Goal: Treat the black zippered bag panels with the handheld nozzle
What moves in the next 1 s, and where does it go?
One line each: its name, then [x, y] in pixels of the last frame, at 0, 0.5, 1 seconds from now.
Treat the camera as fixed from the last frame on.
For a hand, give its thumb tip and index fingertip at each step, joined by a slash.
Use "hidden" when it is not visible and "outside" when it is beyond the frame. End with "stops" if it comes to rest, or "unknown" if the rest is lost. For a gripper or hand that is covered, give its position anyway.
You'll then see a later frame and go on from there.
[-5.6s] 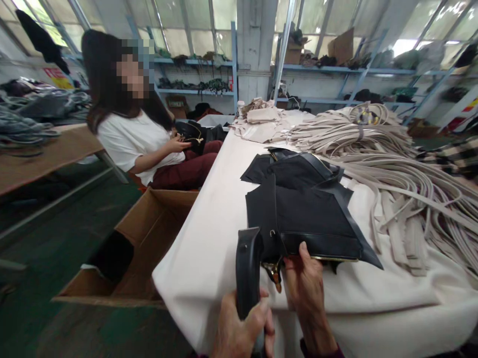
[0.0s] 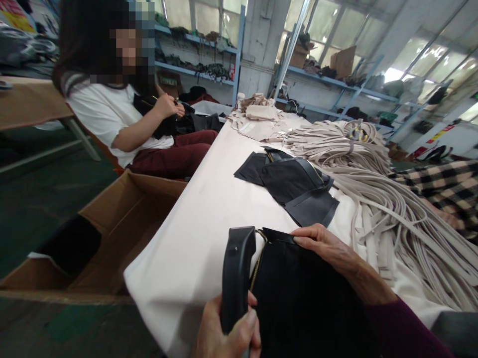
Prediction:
black zippered bag panel: [310, 296] [336, 261] [307, 226]
right hand: [294, 241]/[291, 251] [337, 194]/[339, 198] [295, 250]/[288, 234]

